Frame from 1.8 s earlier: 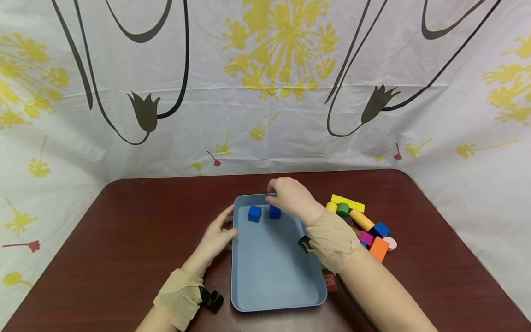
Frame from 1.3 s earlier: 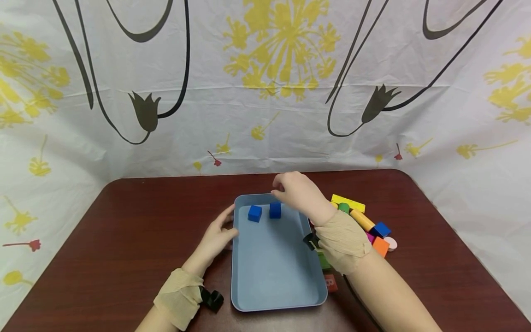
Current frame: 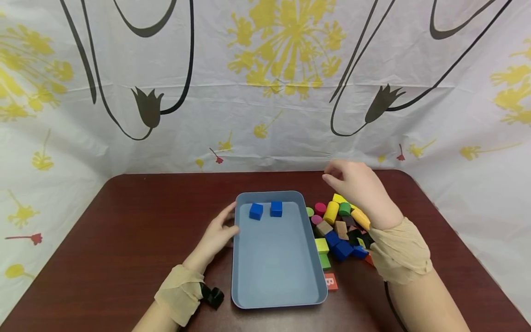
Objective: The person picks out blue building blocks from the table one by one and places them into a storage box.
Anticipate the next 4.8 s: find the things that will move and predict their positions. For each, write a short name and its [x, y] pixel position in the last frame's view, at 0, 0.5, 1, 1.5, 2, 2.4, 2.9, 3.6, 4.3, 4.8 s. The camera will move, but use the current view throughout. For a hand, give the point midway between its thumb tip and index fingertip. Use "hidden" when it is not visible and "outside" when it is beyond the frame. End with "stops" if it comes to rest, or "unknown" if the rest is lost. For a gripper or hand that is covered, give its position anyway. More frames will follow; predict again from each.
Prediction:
right hand: [329, 178] [344, 180] [355, 186] [363, 196] [372, 208] [374, 216] [378, 222] [380, 226] [382, 230] [384, 229]

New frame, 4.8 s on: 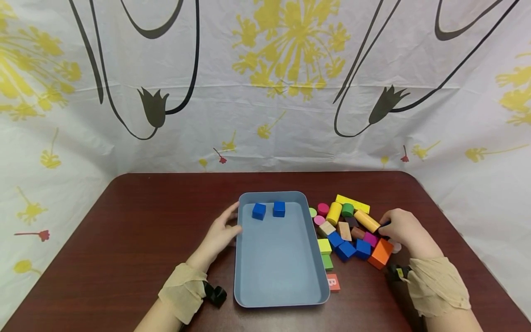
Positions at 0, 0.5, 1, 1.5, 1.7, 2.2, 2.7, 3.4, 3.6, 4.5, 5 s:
blue wooden cube: [387, 227] [389, 222] [390, 216] [386, 209] [384, 206] [376, 199] [365, 193] [346, 186] [340, 184] [312, 184] [303, 186]
right hand: [387, 230] [390, 225] [389, 221] [383, 213] [380, 209] [374, 203] [361, 196] [343, 188] [338, 186] [309, 187] [301, 189]

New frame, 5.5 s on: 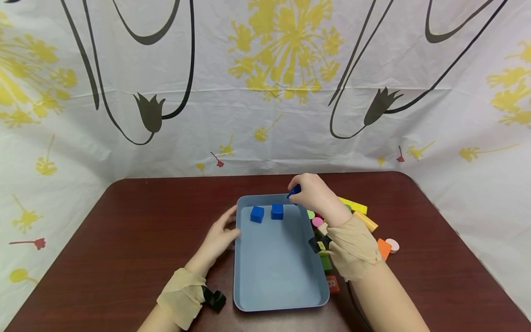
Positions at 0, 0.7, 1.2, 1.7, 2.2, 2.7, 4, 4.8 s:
blue wooden cube: [295, 191] [291, 197] [290, 201] [288, 206] [287, 209] [286, 213] [285, 213] [290, 215]
right hand: [294, 195] [291, 200] [291, 204] [291, 207] [291, 211] [290, 215] [287, 214] [286, 206]

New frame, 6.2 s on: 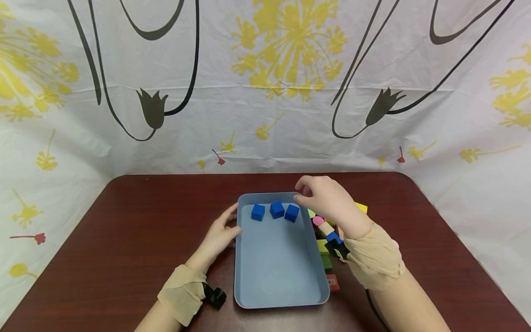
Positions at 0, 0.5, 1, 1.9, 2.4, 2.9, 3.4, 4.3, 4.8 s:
right hand: [300, 195] [312, 201] [323, 206] [330, 220] [333, 231] [334, 236] [334, 239] [333, 243] [333, 245]

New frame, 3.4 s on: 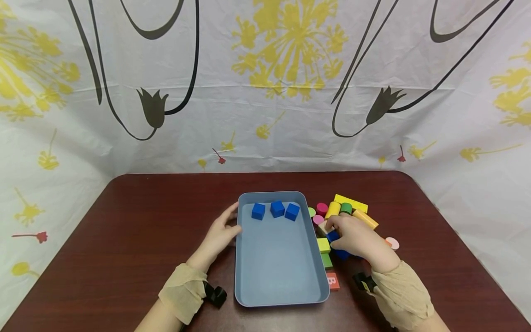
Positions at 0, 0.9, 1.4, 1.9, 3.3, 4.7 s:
blue wooden block: [334, 238] [334, 238] [333, 238] [333, 238] [334, 234] [338, 220]
right hand: [334, 238] [334, 242] [333, 244] [332, 243] [334, 237] [340, 222]

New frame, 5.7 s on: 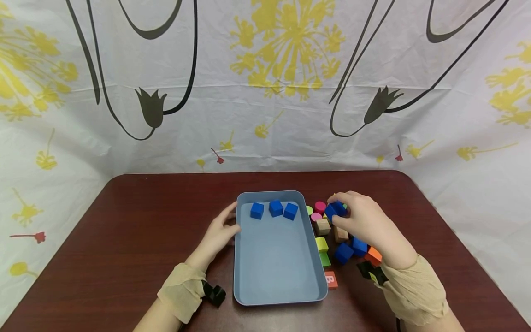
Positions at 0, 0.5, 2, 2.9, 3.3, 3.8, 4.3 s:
blue wooden block: [335, 210] [333, 208] [322, 199] [310, 196] [302, 196] [291, 197] [284, 200]
right hand: [336, 210] [334, 209] [322, 200] [310, 199] [302, 199] [292, 200] [283, 203]

